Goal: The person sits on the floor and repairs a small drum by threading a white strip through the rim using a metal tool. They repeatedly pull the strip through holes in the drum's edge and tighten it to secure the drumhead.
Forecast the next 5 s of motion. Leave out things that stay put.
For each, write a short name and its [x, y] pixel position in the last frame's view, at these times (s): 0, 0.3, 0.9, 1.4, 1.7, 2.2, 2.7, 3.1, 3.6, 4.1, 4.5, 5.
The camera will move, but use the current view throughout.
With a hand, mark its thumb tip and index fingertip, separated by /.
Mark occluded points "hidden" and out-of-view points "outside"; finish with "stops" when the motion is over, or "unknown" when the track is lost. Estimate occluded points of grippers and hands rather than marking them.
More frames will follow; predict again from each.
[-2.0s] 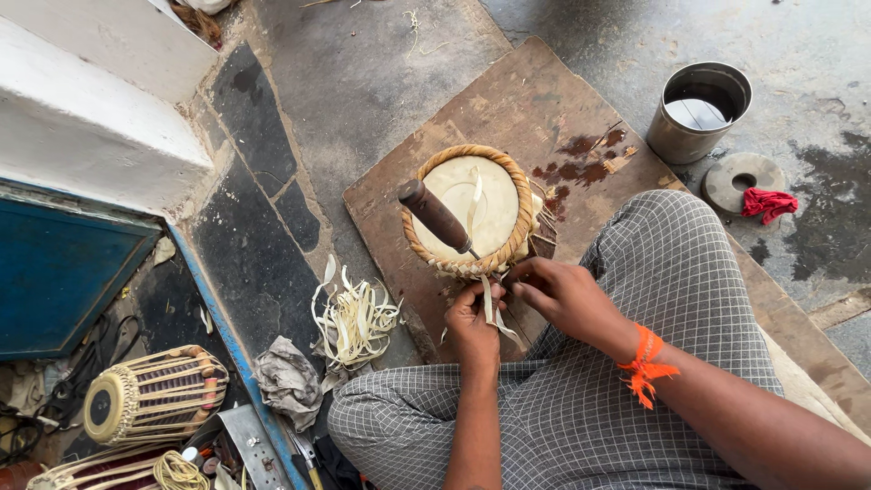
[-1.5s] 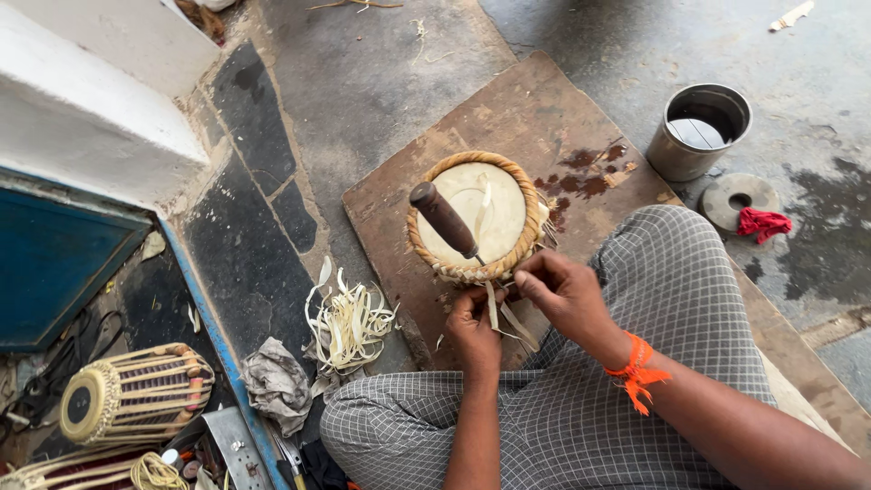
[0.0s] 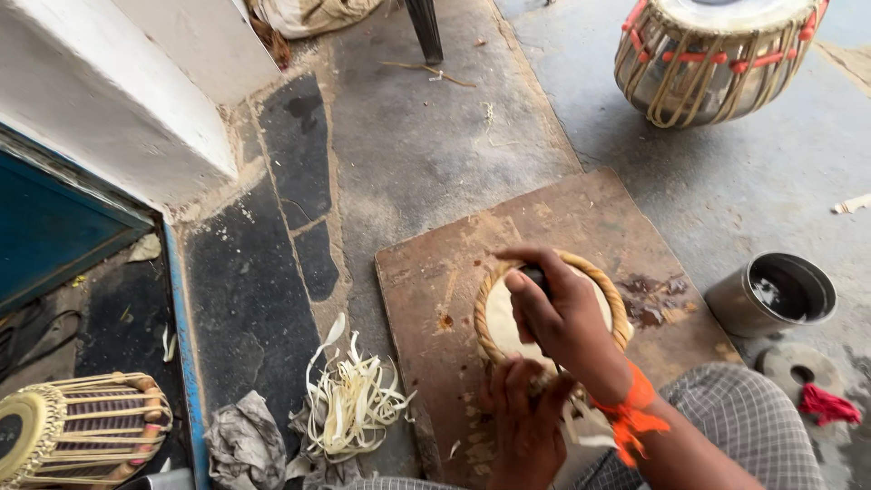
small drum with cream head and braided rim: [550, 320] [538, 322] [575, 323] [555, 310] [549, 307] stops
white rawhide strip: [577, 425] [577, 425] [577, 425] [587, 394] [579, 397] [579, 402] [587, 399] [586, 363] [578, 373] [578, 327] [581, 333] [601, 327]
left hand: [554, 406]/[575, 376] [559, 396]/[572, 376] [583, 406]/[601, 390] [577, 423]/[562, 405] [616, 432]/[614, 439] [609, 449]/[604, 444] [615, 448]/[605, 439] [618, 437]/[610, 423] [581, 420]/[585, 400] [592, 406]/[583, 390] [605, 403]/[585, 391] [621, 403]/[585, 372]
right hand: [516, 272]/[495, 258] [517, 231]/[485, 232] outside [605, 378]/[589, 353] [593, 380]/[588, 369] [588, 366]/[584, 363] [610, 389]/[607, 359] [620, 321]/[618, 317] [608, 378]/[590, 336] [606, 334]/[602, 296] [591, 348]/[594, 333] [599, 377]/[601, 358]

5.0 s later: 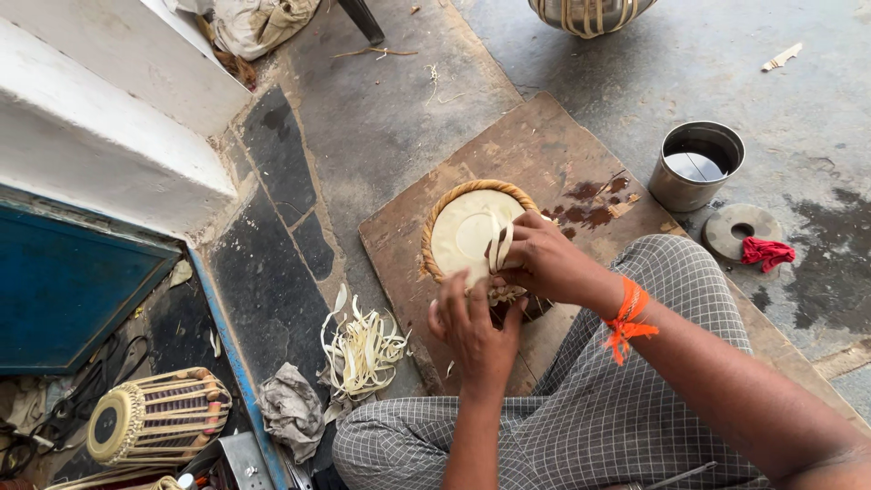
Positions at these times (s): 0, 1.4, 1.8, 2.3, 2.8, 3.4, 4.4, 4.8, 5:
small drum with cream head and braided rim: [483, 238] [478, 285] [486, 281] [484, 284] [483, 297] [474, 303] [496, 311] [507, 297] [502, 296]
metal awl with wooden handle: hidden outside outside outside [584, 482] [580, 311] [495, 306] [594, 345] [604, 343]
white rawhide strip: [505, 245] [524, 288] [528, 266] [574, 284] [546, 261] stops
white rawhide strip: [493, 237] [493, 237] [493, 237] [455, 308] [504, 329] [512, 276] [512, 315] [517, 270] [515, 271]
left hand: [521, 301]/[483, 280] [513, 340]/[491, 328] [512, 335]/[482, 308] [522, 314]/[494, 315] [521, 320]/[486, 298] [523, 326]/[490, 293] [516, 313]/[493, 301] [533, 303]/[482, 260] [534, 302]/[479, 259]
right hand: [498, 283]/[496, 267] [497, 307]/[500, 303] [504, 298]/[507, 288] [556, 336]/[563, 334] outside [579, 293]/[566, 294] [480, 319]/[497, 284] [559, 373]/[566, 349] [579, 375]/[579, 342]

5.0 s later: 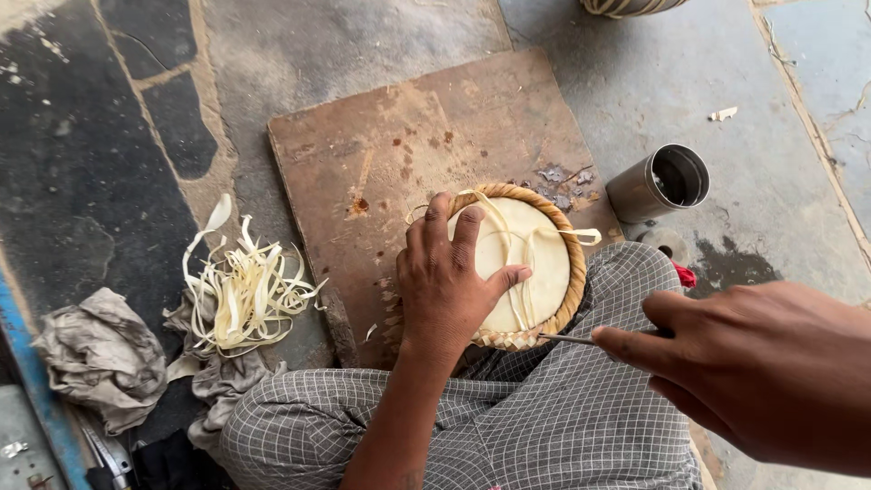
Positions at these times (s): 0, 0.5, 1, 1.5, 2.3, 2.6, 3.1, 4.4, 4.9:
small drum with cream head and braided rim: [504, 265] [497, 250] [503, 250] [505, 252] [509, 253] [511, 250] [519, 264] [491, 253] [490, 251]
metal awl with wooden handle: [653, 347] [678, 377] [671, 397] [645, 415] [621, 406] [619, 392] [592, 403] [635, 419] [564, 382]
white rawhide strip: [501, 231] [492, 210] [499, 211] [504, 213] [517, 217] [522, 216] [533, 280] [543, 332] [504, 291]
left hand: [529, 276]/[472, 209] [529, 266]/[470, 203] [528, 265]/[472, 208] [529, 271]/[477, 207] [529, 271]/[482, 210] [529, 265]/[486, 205] [517, 259]/[508, 250] [531, 328]/[508, 348] [489, 304]/[475, 317]
right hand: [653, 390]/[613, 340] [682, 413]/[629, 372] [682, 425]/[633, 375] [640, 443]/[610, 385] [600, 429]/[579, 371] [597, 419]/[578, 355] [590, 390]/[564, 352] [583, 385]/[574, 315] [560, 398]/[527, 349]

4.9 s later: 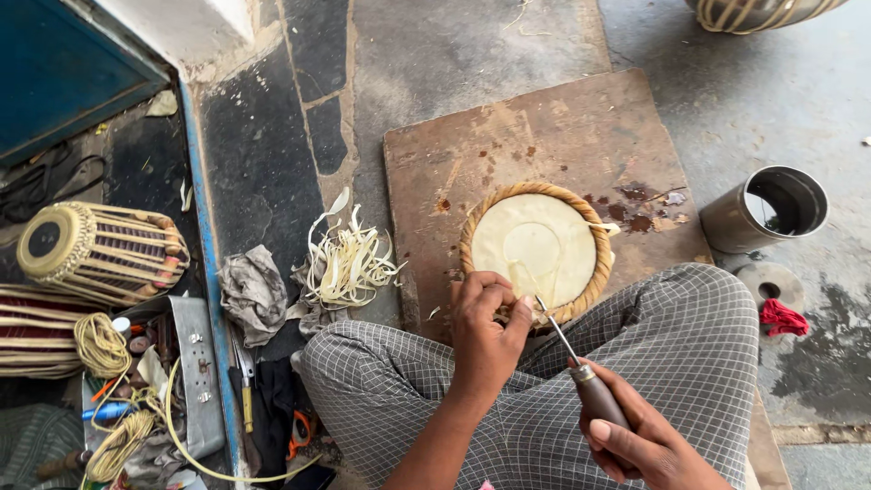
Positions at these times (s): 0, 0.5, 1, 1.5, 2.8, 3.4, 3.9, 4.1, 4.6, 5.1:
metal awl with wooden handle: [595, 395] [594, 396] [590, 397] [588, 396] [606, 404] [583, 390] [577, 393] stops
white rawhide strip: [517, 279] [524, 278] [523, 278] [523, 283] [555, 327] [515, 280] [518, 279] stops
left hand: [529, 301]/[514, 309] [534, 299]/[522, 311] [536, 299]/[522, 313] [542, 301]/[529, 316] [588, 340]/[577, 334] [524, 299]/[507, 308] [524, 301]/[513, 313] [525, 299]/[513, 311] [526, 303]/[513, 310] [532, 304]/[519, 312]
right hand: [589, 409]/[582, 364] [593, 408]/[581, 365] [589, 413]/[573, 366] [586, 413]/[569, 366] [590, 342]/[581, 348] [569, 410]/[563, 360] [574, 407]/[555, 358] [573, 410]/[554, 360] stops

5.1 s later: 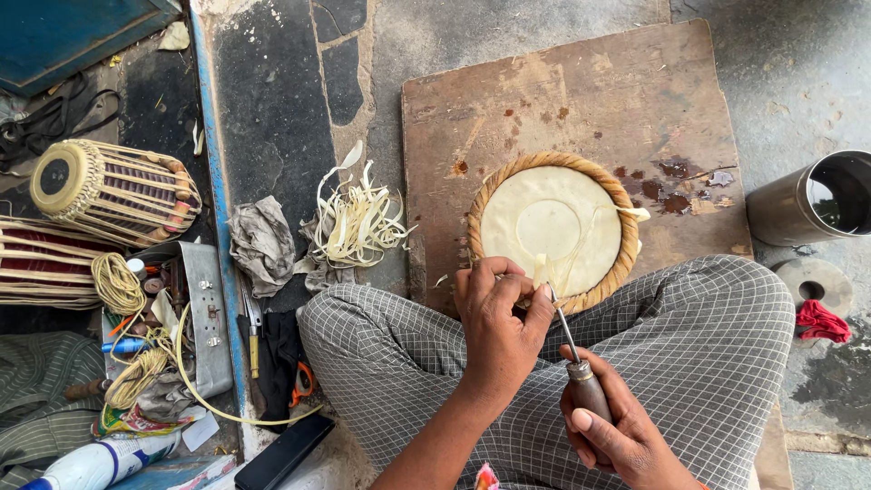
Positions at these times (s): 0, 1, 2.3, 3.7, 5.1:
metal awl with wooden handle: [585, 389] [598, 402] [586, 396] [586, 390] [592, 406]
left hand: [550, 291]/[535, 298] [556, 298]/[545, 293] [531, 294]/[518, 301] [549, 293]/[535, 293] [556, 301]/[547, 290]
right hand: [576, 404]/[563, 349] [588, 390]/[582, 339] [569, 408]/[563, 350] [569, 409]/[585, 339] [566, 289]/[590, 278]

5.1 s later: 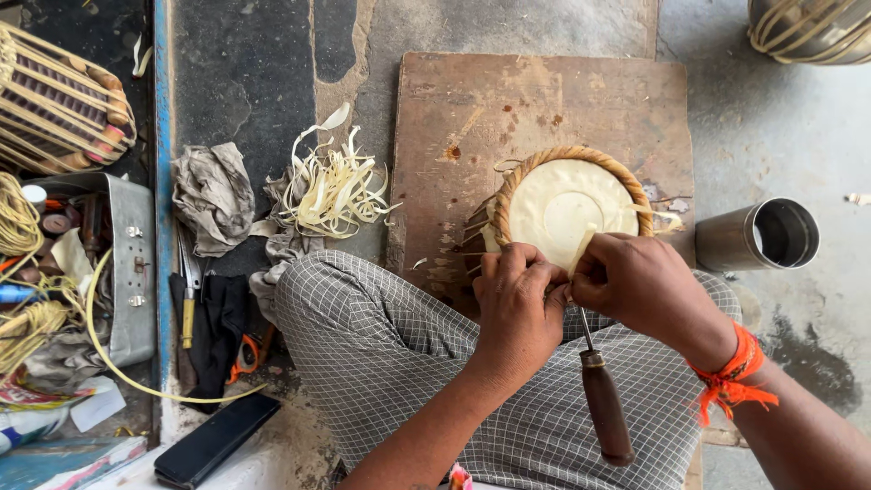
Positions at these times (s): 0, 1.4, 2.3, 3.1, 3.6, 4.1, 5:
small drum with cream head and braided rim: [573, 220] [581, 243] [567, 229] [566, 229] [579, 245] [571, 246] [592, 203]
metal awl with wooden handle: [602, 395] outside [564, 487] stops
white rawhide strip: [640, 210] [640, 210] [640, 210] [640, 210] [641, 306] [626, 312] [680, 156]
white rawhide strip: [584, 248] [596, 336] [544, 342] [568, 330] [594, 362] [594, 362] hidden
left hand: [569, 293]/[561, 282] [562, 311]/[556, 293] [607, 230]/[605, 225] [601, 219]/[598, 224] [633, 312]/[634, 307] [559, 329]/[546, 308] [644, 185]/[620, 174]
right hand: [579, 282]/[600, 274] [581, 488]/[579, 465] [562, 340]/[552, 352] [580, 350]/[577, 378] [580, 321]/[593, 280] [584, 307]/[579, 292] [695, 178]/[680, 194]

